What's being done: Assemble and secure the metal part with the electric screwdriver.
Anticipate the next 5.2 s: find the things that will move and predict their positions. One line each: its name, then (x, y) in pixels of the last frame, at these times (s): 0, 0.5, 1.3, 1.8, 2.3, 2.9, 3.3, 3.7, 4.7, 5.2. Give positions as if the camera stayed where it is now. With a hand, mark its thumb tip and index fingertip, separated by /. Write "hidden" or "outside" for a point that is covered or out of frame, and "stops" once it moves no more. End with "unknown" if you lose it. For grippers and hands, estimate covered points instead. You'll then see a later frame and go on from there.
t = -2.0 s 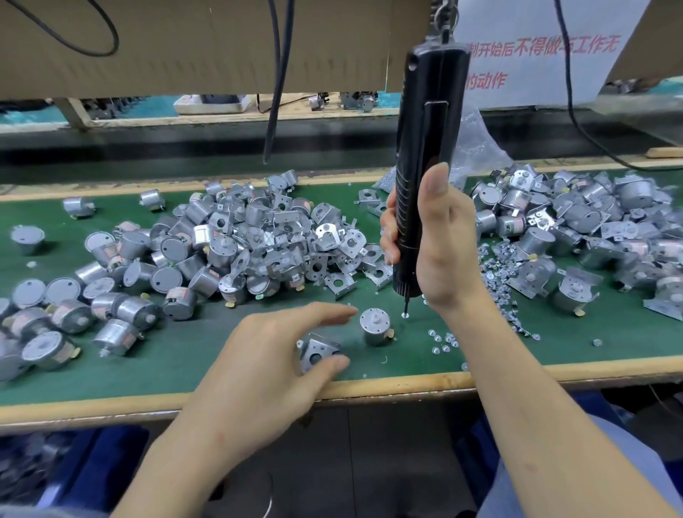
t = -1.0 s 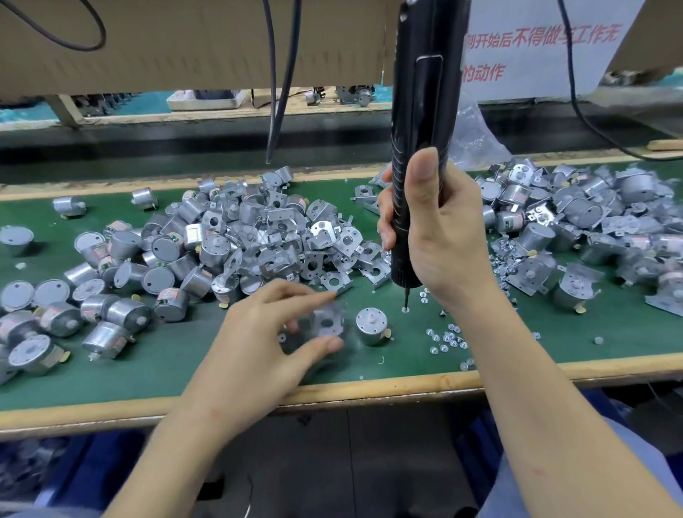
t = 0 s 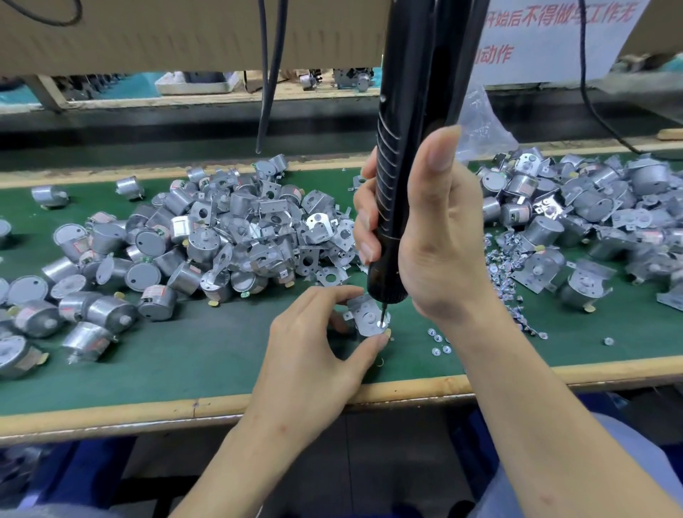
black electric screwdriver: (418, 128) (418, 131) (411, 137) (410, 132) (403, 139) (474, 136) (471, 183) (471, 179) (474, 172) (463, 172)
tiny silver screw: (381, 325) (380, 327) (372, 330) (370, 334) (372, 344) hidden hidden hidden hidden hidden
left hand: (386, 339)/(367, 298) (385, 339)/(368, 299) (385, 337)/(368, 310) (384, 337)/(363, 314) (386, 338)/(366, 312) (385, 337)/(363, 304) (387, 338)/(364, 302) (387, 339)/(364, 303) (388, 337)/(364, 303) (390, 336)/(369, 300)
right hand: (438, 126)/(359, 175) (439, 131)/(359, 182) (427, 140)/(352, 195) (405, 144)/(350, 217) (392, 150)/(362, 238) (509, 131)/(416, 191) (494, 188)/(420, 231) (491, 186)/(421, 228) (501, 179)/(424, 227) (490, 175)/(419, 227)

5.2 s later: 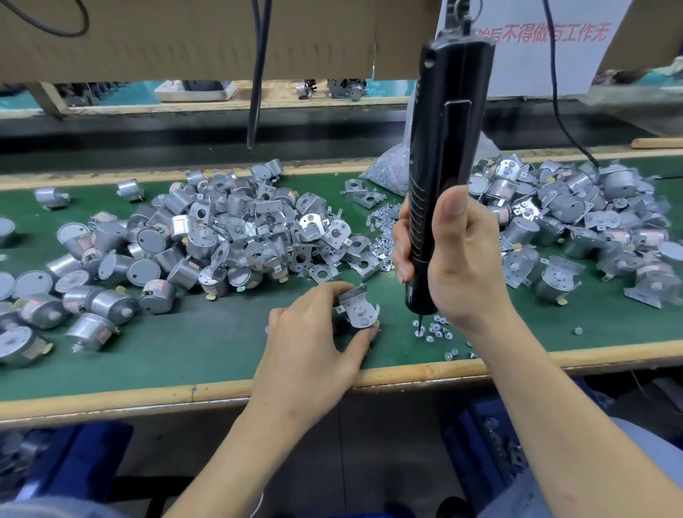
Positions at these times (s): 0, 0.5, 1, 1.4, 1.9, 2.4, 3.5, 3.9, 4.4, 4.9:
black electric screwdriver: (441, 173) (416, 124) (389, 127) (385, 126) (374, 124) (382, 128) (287, 52) (287, 52) (312, 83) (359, 86)
tiny silver screw: (419, 332) (381, 304) (360, 298) (360, 301) (359, 302) (362, 304) hidden hidden hidden hidden
left hand: (377, 325)/(357, 292) (377, 327)/(362, 296) (376, 324)/(360, 288) (376, 324)/(360, 287) (379, 324)/(361, 292) (382, 326)/(363, 298) (423, 292)/(405, 257) (312, 274)/(294, 254) (261, 290)/(227, 246) (266, 286)/(231, 248)
right hand: (452, 171)/(400, 221) (424, 115)/(365, 171) (383, 129)/(342, 172) (371, 133)/(343, 192) (362, 136)/(347, 209) (340, 158)/(351, 195) (543, 181)/(475, 196) (341, 176)/(370, 154) (282, 154)/(293, 159) (327, 123)/(335, 160)

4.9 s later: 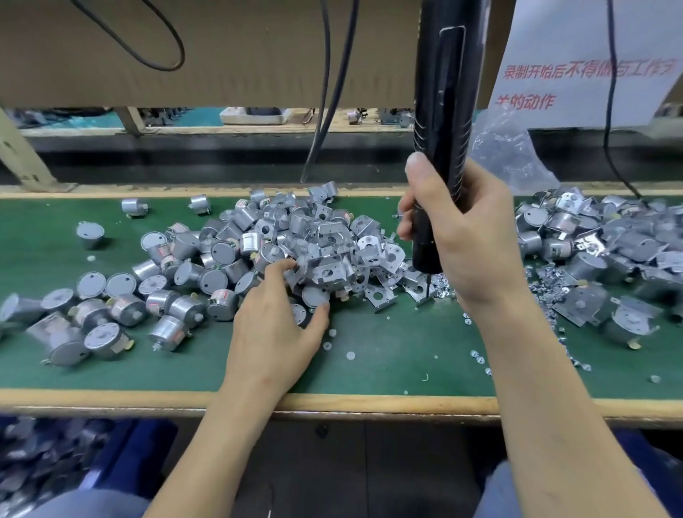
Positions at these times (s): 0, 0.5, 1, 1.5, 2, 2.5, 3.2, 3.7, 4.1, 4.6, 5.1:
black electric screwdriver: (443, 126) (524, 138) (513, 163) (507, 177) (529, 174) (534, 186) (539, 187) (538, 174) (484, 193) (485, 190) (483, 185)
small round silver motor: (314, 297) (319, 299) (319, 291) (412, 345) (406, 342) (392, 340) (389, 340) (398, 344) (401, 343) (409, 348) (409, 348)
tiny silver screw: hidden hidden hidden hidden hidden hidden hidden (492, 322) (455, 331) stops
left hand: (325, 303)/(295, 265) (328, 310)/(301, 271) (326, 297)/(316, 273) (390, 354)/(411, 336) (403, 356)/(413, 322) (419, 339)/(391, 326) (400, 346)/(381, 329) (406, 361)/(385, 339) (419, 351)/(381, 338) (362, 330)/(356, 309) (347, 320)/(351, 286)
right hand: (411, 159)/(411, 192) (548, 134)/(474, 201) (551, 155)/(469, 214) (546, 171)/(461, 230) (581, 173)/(480, 235) (583, 179)/(488, 246) (589, 182)/(491, 248) (590, 179)/(479, 238) (526, 197)/(438, 252) (528, 199)/(436, 249) (523, 191)/(435, 245)

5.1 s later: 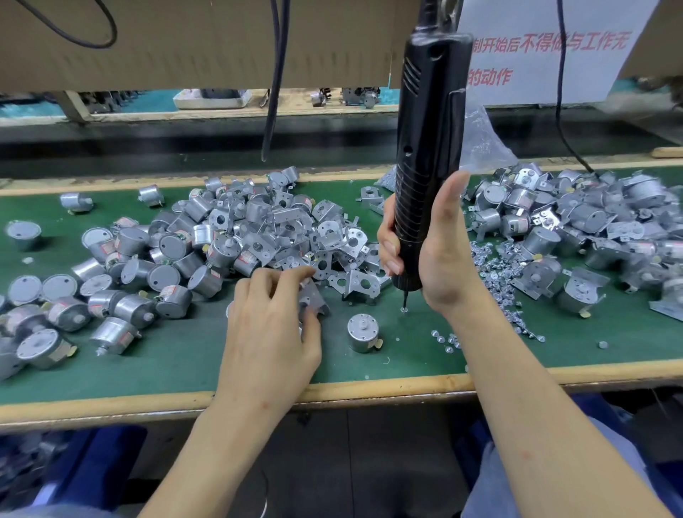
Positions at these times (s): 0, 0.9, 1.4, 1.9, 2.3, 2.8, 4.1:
black electric screwdriver: (427, 160) (418, 158) (417, 156) (436, 132) (422, 143) (407, 152) (412, 158)
metal mounting bracket: (311, 297) (322, 338) (329, 333) (368, 325) stops
tiny silver screw: (404, 310) (400, 311) (398, 312) (397, 312) (381, 328) (370, 334) (370, 341)
left hand: (307, 309)/(310, 273) (334, 356)/(331, 320) (335, 351)/(334, 320) (374, 348)/(371, 303) (374, 346)/(370, 304) (375, 344)/(362, 306) (382, 348)/(361, 317)
right hand: (463, 164)/(386, 226) (455, 164)/(379, 228) (455, 161)/(377, 225) (474, 143)/(380, 214) (466, 165)/(367, 229) (449, 175)/(353, 239) (448, 186)/(354, 256)

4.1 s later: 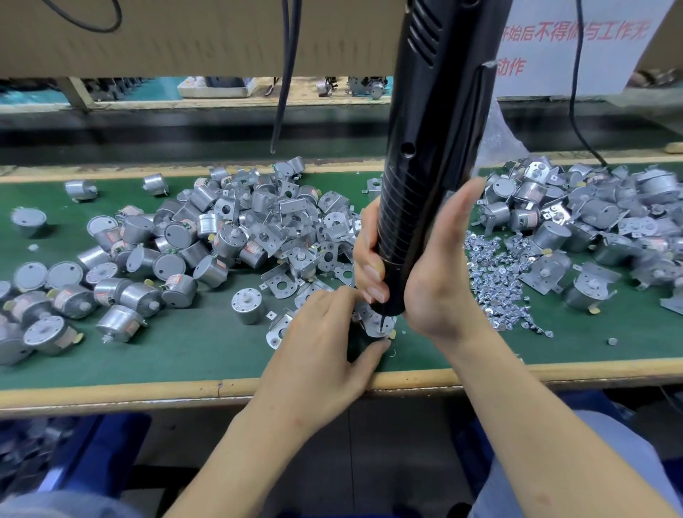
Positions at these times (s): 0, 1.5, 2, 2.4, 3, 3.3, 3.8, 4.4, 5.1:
black electric screwdriver: (429, 144) (502, 148) (504, 154) (500, 157) (497, 150) (478, 134) (425, 125) (403, 130) (399, 129)
tiny silver screw: hidden hidden (458, 309) (456, 308) (453, 309) (418, 310) (383, 302) (374, 307) (374, 308)
left hand: (388, 341)/(368, 309) (386, 337)/(372, 297) (387, 337)/(373, 297) (387, 337)/(373, 295) (387, 342)/(371, 297) (387, 337)/(374, 294) stops
right hand: (468, 173)/(365, 246) (553, 150)/(454, 212) (554, 158)/(455, 216) (544, 161)/(450, 218) (545, 154)/(445, 218) (534, 138)/(413, 213) (462, 141)/(370, 207) (436, 146)/(355, 218) (425, 150)/(357, 224)

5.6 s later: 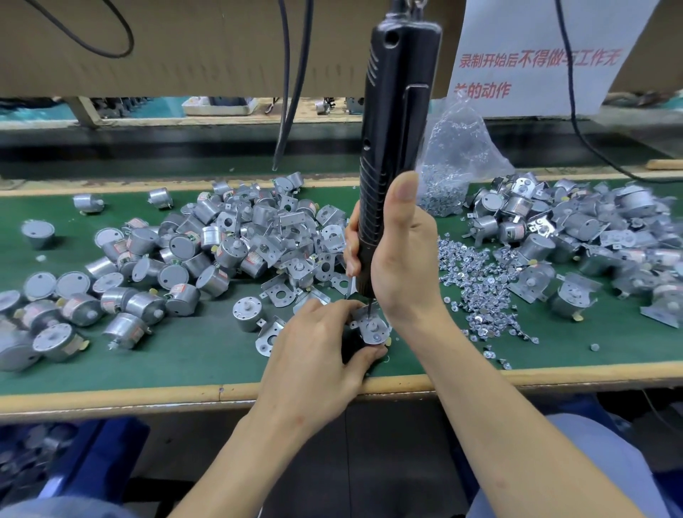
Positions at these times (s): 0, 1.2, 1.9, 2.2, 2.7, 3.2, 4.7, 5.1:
black electric screwdriver: (390, 155) (333, 58) (356, 106) (407, 114) (461, 163) (457, 175) (463, 166) (462, 163)
small round silver motor: (249, 313) (249, 313) (240, 312) (257, 294) (369, 331) (367, 330) (368, 335) (368, 336)
left hand: (386, 345)/(366, 304) (457, 310)/(440, 265) (261, 320)/(252, 296) (275, 299)/(265, 276) (384, 342)/(361, 311) (374, 342)/(370, 311) (384, 340)/(362, 327) (385, 340)/(361, 327)
right hand: (406, 174)/(351, 236) (582, 211)/(508, 216) (313, 207)/(330, 202) (372, 186)/(378, 189) (500, 155)/(424, 214) (492, 170)/(417, 225) (500, 166)/(420, 221) (499, 167)/(416, 221)

